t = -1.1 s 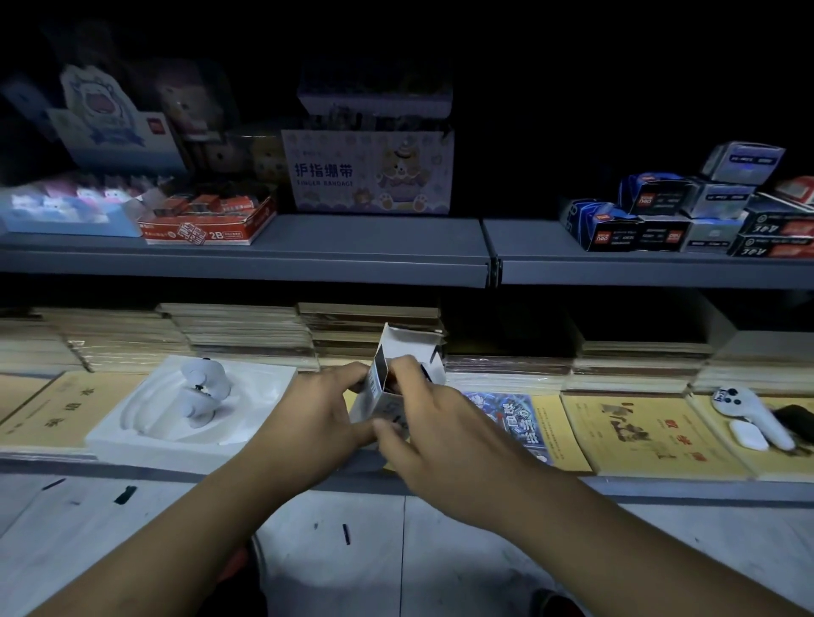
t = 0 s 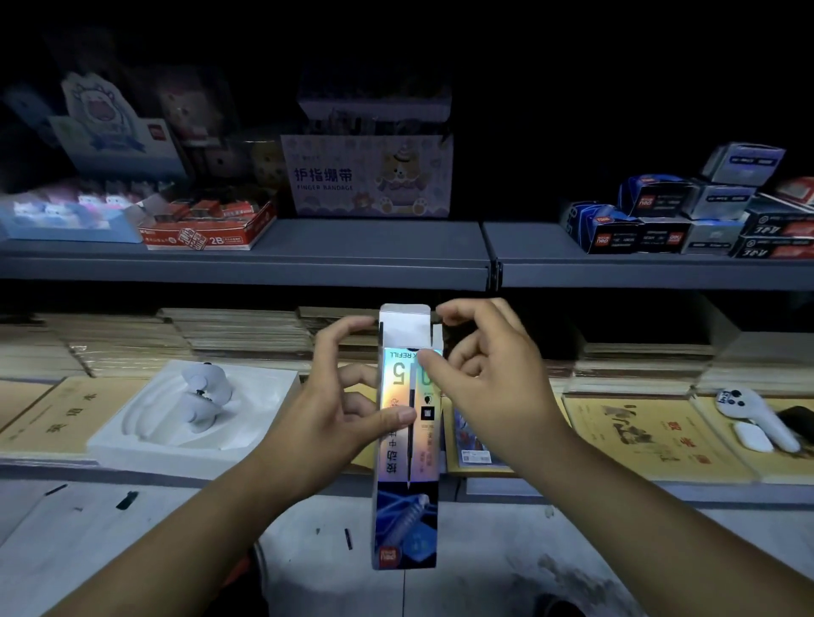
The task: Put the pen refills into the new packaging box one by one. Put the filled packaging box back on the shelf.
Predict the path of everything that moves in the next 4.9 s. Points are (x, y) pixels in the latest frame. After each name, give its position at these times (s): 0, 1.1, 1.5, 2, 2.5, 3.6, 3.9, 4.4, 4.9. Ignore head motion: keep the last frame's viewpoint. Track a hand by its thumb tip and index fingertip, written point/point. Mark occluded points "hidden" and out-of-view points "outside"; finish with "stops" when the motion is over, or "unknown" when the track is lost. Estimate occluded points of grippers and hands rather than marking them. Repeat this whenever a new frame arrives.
holographic gel ink refill box: (408, 445) (406, 447) (402, 453) (404, 453) (403, 451) (504, 208) (608, 185) (620, 190) (617, 195)
left hand: (412, 416)/(380, 326) (404, 408)/(397, 347) (405, 409)/(381, 312) (401, 403)/(394, 336) (399, 394)/(395, 340) (509, 229)/(447, 188) (626, 184)/(598, 189) (617, 208)/(608, 163) (611, 227)/(606, 173)
right hand: (424, 349)/(432, 316) (429, 345)/(426, 332) (435, 342)/(425, 339) (424, 357)/(414, 339) (413, 369)/(406, 337) (551, 246)/(550, 243) (620, 218)/(635, 193) (631, 200)/(649, 178) (659, 223)/(667, 174)

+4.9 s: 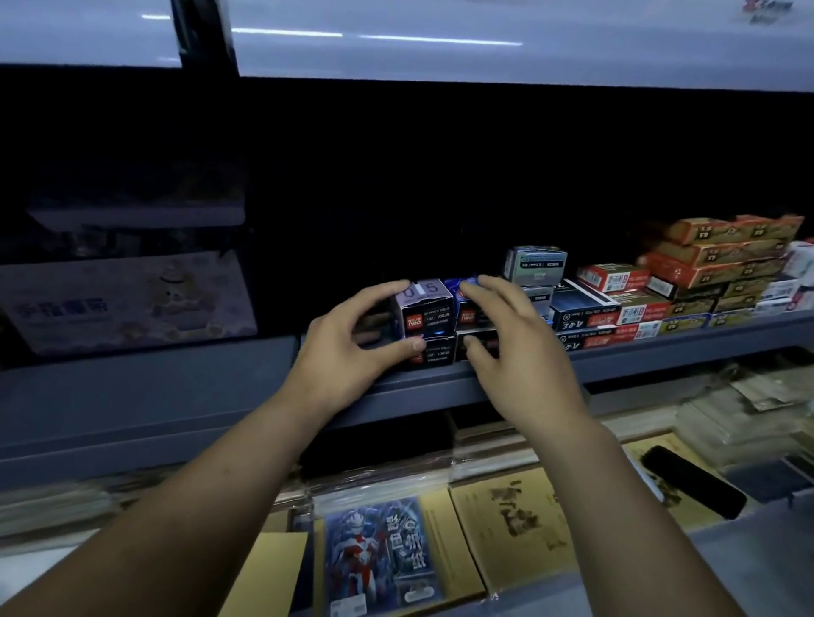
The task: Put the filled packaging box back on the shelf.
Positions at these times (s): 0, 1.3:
right hand: (470, 333)/(468, 280) (503, 272)/(546, 256)

